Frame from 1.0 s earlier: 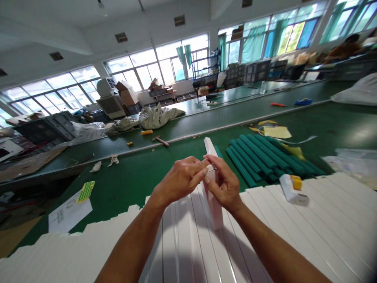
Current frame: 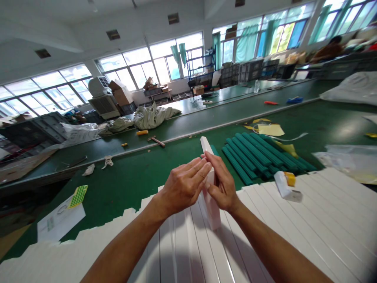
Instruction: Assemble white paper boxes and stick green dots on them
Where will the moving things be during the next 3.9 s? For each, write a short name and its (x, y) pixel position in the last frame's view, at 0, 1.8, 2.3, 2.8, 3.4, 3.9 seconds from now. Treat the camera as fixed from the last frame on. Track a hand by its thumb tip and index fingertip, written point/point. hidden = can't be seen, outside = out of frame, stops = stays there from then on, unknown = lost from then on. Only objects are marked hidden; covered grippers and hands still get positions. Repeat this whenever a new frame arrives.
left hand: (205, 181)/(215, 167) (206, 183)/(208, 162) (211, 180)/(218, 169) (216, 180)/(217, 159) (213, 185)/(213, 165) (211, 185)/(200, 169)
right hand: (206, 181)/(206, 154) (290, 194)/(296, 199) (285, 198)/(294, 201) (226, 173)/(228, 178) (213, 174)/(224, 184) (204, 197)/(211, 195)

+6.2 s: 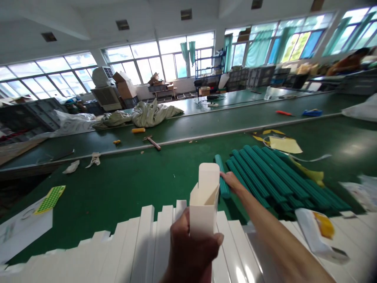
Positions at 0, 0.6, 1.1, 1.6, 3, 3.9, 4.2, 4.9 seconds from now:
long white paper box: (203, 216) outside outside outside hidden hidden hidden outside
left hand: (218, 233)/(205, 224) outside/(217, 265) outside/(208, 268) (227, 282)/(194, 245) outside outside outside outside

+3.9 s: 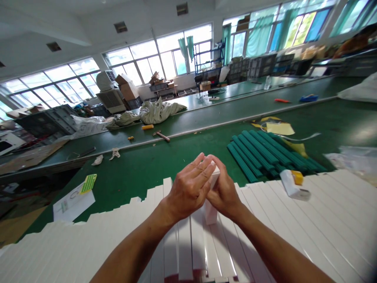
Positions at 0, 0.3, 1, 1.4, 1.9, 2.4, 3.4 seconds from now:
long white paper box: (211, 197) (211, 196) (219, 189) (220, 189) (217, 192) (207, 191) (205, 199)
left hand: (210, 180)/(220, 167) (209, 180)/(222, 168) (209, 178)/(223, 166) (210, 179)/(224, 168) (208, 180)/(221, 169) (207, 171)/(215, 156) (211, 177)/(213, 157)
right hand: (201, 182)/(211, 157) (202, 183)/(211, 155) (311, 181)/(304, 185) (304, 179)/(302, 182) (304, 192)/(302, 194) (275, 183)/(283, 187) (214, 168)/(223, 176)

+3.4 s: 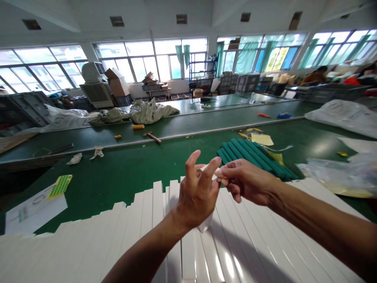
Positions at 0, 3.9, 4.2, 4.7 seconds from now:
yellow sheet of green dot stickers: (60, 186) (38, 200) outside outside
left hand: (213, 181)/(217, 161) (12, 213)/(14, 219) outside outside
right hand: (217, 172)/(225, 180) (64, 278)/(68, 254) (39, 261)/(30, 271) outside

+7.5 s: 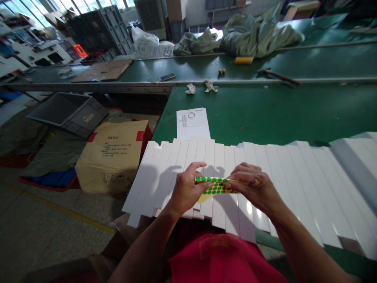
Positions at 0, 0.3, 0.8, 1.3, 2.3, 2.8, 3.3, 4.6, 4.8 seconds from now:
yellow sheet of green dot stickers: (214, 187) (221, 192) (223, 193) (223, 196) (222, 206) (211, 201) (203, 202) (200, 202) (202, 200)
green dot sticker: hidden hidden hidden hidden hidden (176, 171) (140, 170) (142, 169) (143, 166)
left hand: (211, 183)/(206, 167) (211, 182)/(202, 164) (214, 188)/(207, 181) (205, 181)/(199, 193) (211, 182)/(213, 187) (171, 171)/(172, 173) (143, 168)/(140, 170) (144, 165)/(140, 165) (133, 174)/(121, 171)
right hand: (225, 182)/(225, 186) (224, 184)/(223, 186) (228, 186)/(228, 190) (224, 191)/(227, 191) (213, 192)/(217, 199) (209, 188)/(209, 197) (200, 187)/(203, 196) (197, 187)/(200, 194) (200, 188)/(202, 191)

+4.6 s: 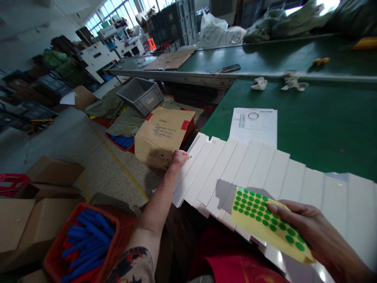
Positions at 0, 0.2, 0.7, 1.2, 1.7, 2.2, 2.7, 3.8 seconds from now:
yellow sheet of green dot stickers: (268, 222) (269, 221) (271, 224) (267, 221) (274, 224) (275, 226) (299, 245) outside
left hand: (193, 154)/(188, 153) (183, 158)/(173, 152) (165, 186)/(167, 175) (166, 185)/(169, 175) (238, 145)/(238, 134) (256, 145)/(252, 148) (286, 158)/(276, 158) (294, 156)/(280, 160)
right hand: (268, 204)/(268, 212) (269, 206)/(269, 211) (269, 208)/(267, 214) (270, 208)/(268, 217) (280, 211)/(276, 219) (285, 216)/(281, 222) (311, 234)/(318, 250) outside

